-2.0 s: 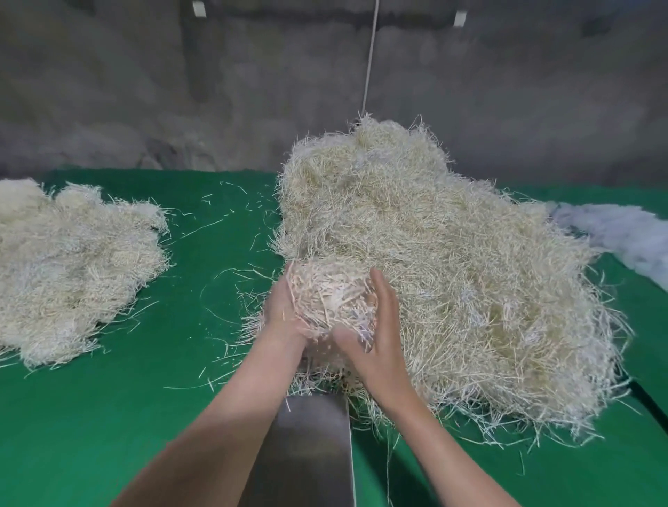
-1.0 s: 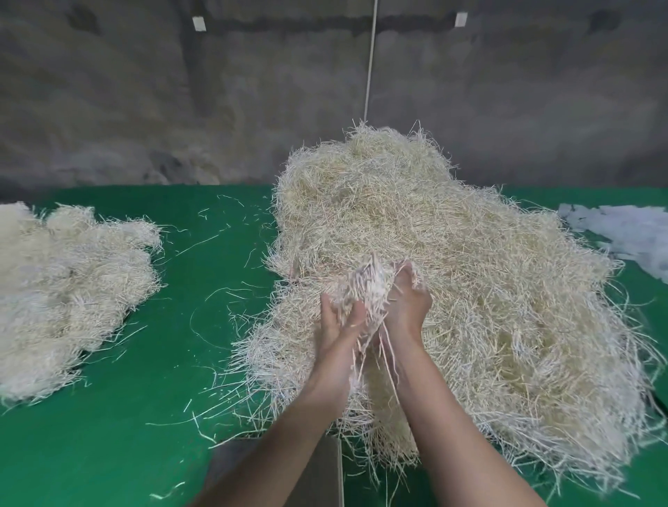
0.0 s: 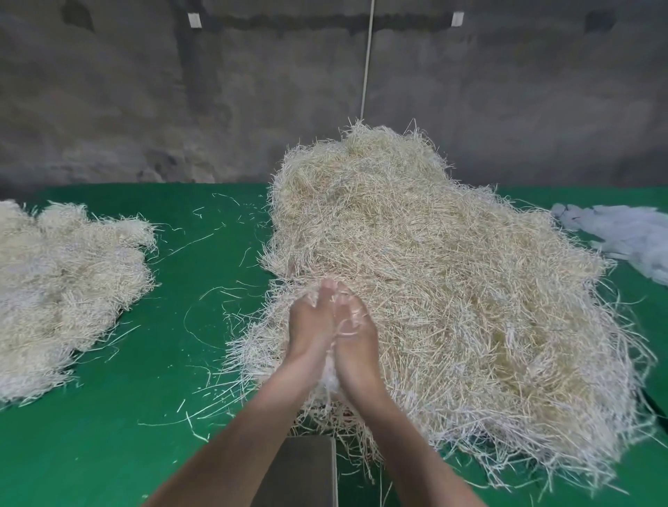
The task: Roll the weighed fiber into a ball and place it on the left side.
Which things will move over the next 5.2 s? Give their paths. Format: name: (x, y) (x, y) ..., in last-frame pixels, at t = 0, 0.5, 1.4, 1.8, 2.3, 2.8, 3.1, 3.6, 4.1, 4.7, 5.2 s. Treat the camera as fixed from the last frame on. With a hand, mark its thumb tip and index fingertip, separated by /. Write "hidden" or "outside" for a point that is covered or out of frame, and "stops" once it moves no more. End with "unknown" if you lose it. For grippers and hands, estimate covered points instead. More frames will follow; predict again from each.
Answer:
ball of pale wood fiber: (332, 329) (326, 306) (351, 332) (332, 326) (343, 345) (347, 332) (361, 334) (344, 327) (338, 315) (359, 342) (392, 332)
left hand: (326, 280)/(331, 295) (313, 262)/(309, 290) (330, 295)/(341, 317) (326, 288)/(342, 296) (342, 282)/(355, 298) (324, 281)/(339, 306) (328, 296)/(350, 304) (324, 273)/(325, 302) (305, 274)/(332, 299) (322, 296)/(314, 310) (381, 307)/(356, 321)
right hand: (334, 299)/(318, 295) (322, 340)/(339, 297) (359, 282)/(355, 310) (345, 291)/(338, 317) (329, 283)/(325, 264) (363, 282)/(351, 300) (373, 293)/(363, 316) (384, 275)/(369, 269) (335, 317)/(336, 316) (391, 301)/(386, 291) (412, 287)/(401, 302)

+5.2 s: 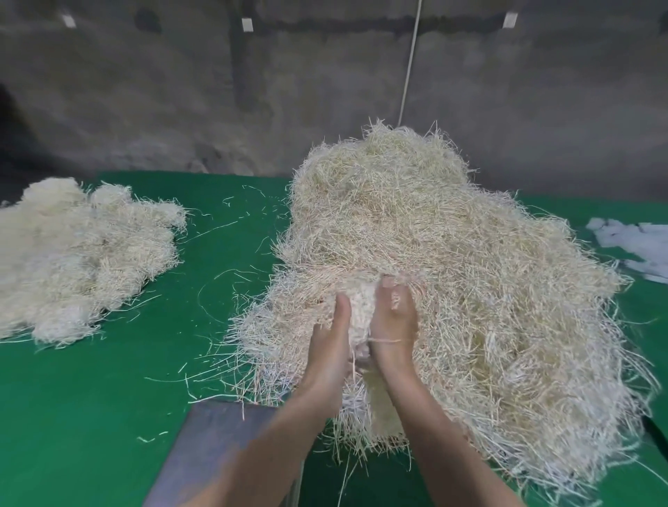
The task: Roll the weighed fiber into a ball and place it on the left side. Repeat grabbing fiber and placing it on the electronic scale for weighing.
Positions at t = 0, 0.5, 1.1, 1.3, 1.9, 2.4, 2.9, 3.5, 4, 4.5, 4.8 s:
ball of pale wood fiber: (361, 316) (342, 330) (299, 333) (286, 334) (256, 296) (241, 297) (135, 303) hidden hidden (103, 241) (103, 241)
left hand: (344, 287)/(334, 305) (321, 271)/(336, 304) (262, 284)/(281, 298) (277, 296)/(279, 325) (247, 292)/(249, 296) (226, 302)/(232, 288) (126, 323)/(132, 312) unknown
right hand: (384, 275)/(375, 289) (353, 280)/(341, 296) (332, 299)/(362, 316) (303, 294)/(321, 304) (281, 270)/(286, 284) (254, 260)/(284, 267) (186, 341)/(184, 349) unknown

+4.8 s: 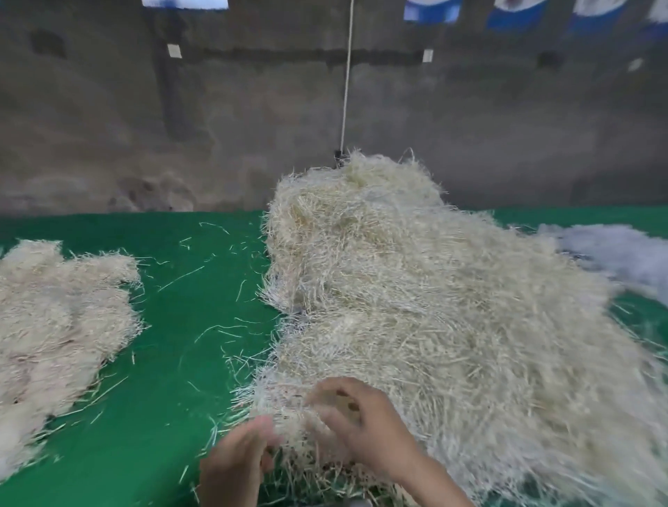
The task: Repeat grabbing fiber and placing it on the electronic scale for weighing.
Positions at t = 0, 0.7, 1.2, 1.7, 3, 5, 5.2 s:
clump of pale wood fiber: hidden hidden (483, 268) (438, 277) (420, 268) hidden (346, 270)
left hand: (270, 429)/(278, 442) (446, 414)/(443, 403) (479, 297)/(463, 264) (435, 261)/(380, 241) (412, 242)/(433, 244) unknown
right hand: (319, 410)/(311, 383) (508, 365)/(485, 320) (508, 271)/(497, 238) (497, 334)/(473, 289) (453, 310)/(459, 256) unknown

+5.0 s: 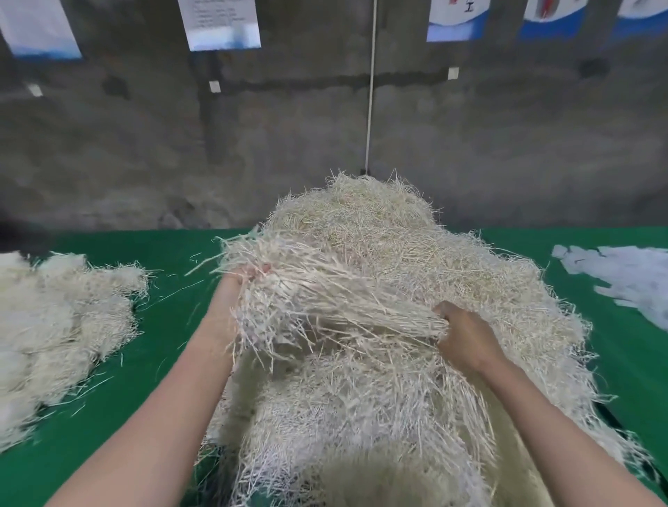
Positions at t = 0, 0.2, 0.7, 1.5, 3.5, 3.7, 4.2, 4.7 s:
clump of pale wood fiber: hidden (276, 291) (273, 271) (289, 289) hidden hidden hidden (270, 293)

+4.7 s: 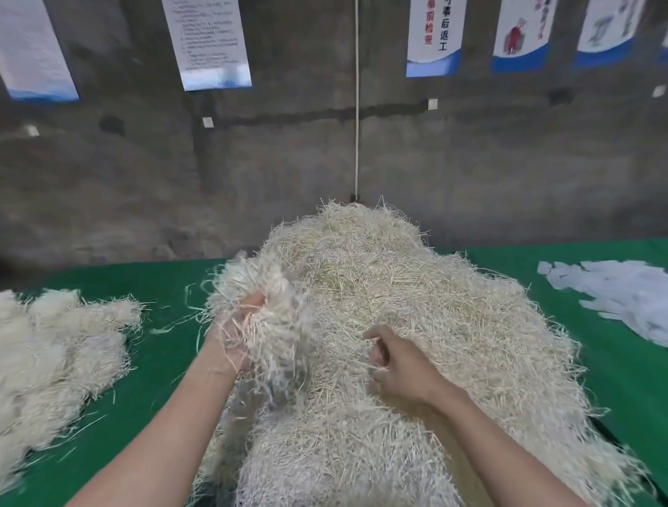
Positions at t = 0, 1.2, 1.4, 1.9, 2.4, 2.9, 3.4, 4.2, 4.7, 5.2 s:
clump of pale wood fiber: (265, 322) (318, 326) (296, 347) (283, 378) (275, 381) (180, 458) outside outside outside outside
left hand: (232, 309)/(247, 312) (268, 303)/(299, 317) (270, 295)/(322, 315) unknown
right hand: (375, 374)/(363, 337) (352, 288)/(367, 288) (299, 357)/(275, 337) (256, 386)/(297, 304) (282, 414)/(310, 354) outside/(235, 386) (217, 479)/(216, 487) outside outside outside

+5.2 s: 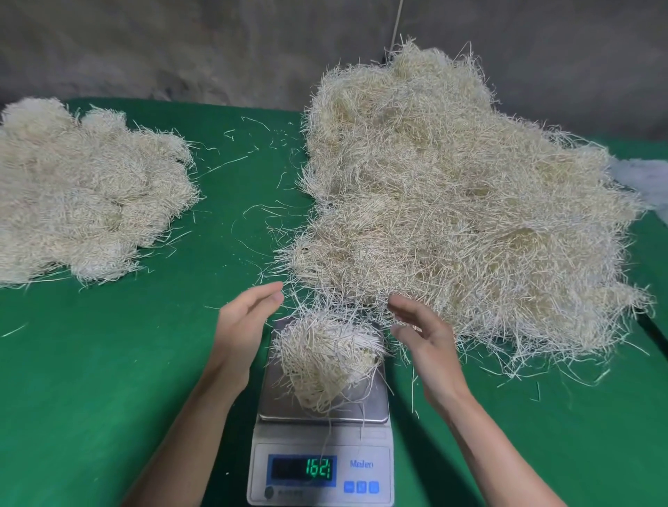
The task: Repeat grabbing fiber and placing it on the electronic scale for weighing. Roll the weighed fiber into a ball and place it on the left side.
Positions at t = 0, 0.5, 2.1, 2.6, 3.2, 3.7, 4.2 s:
clump of pale wood fiber: (327, 358) (327, 358) hidden hidden (390, 185) (365, 188) (383, 231)

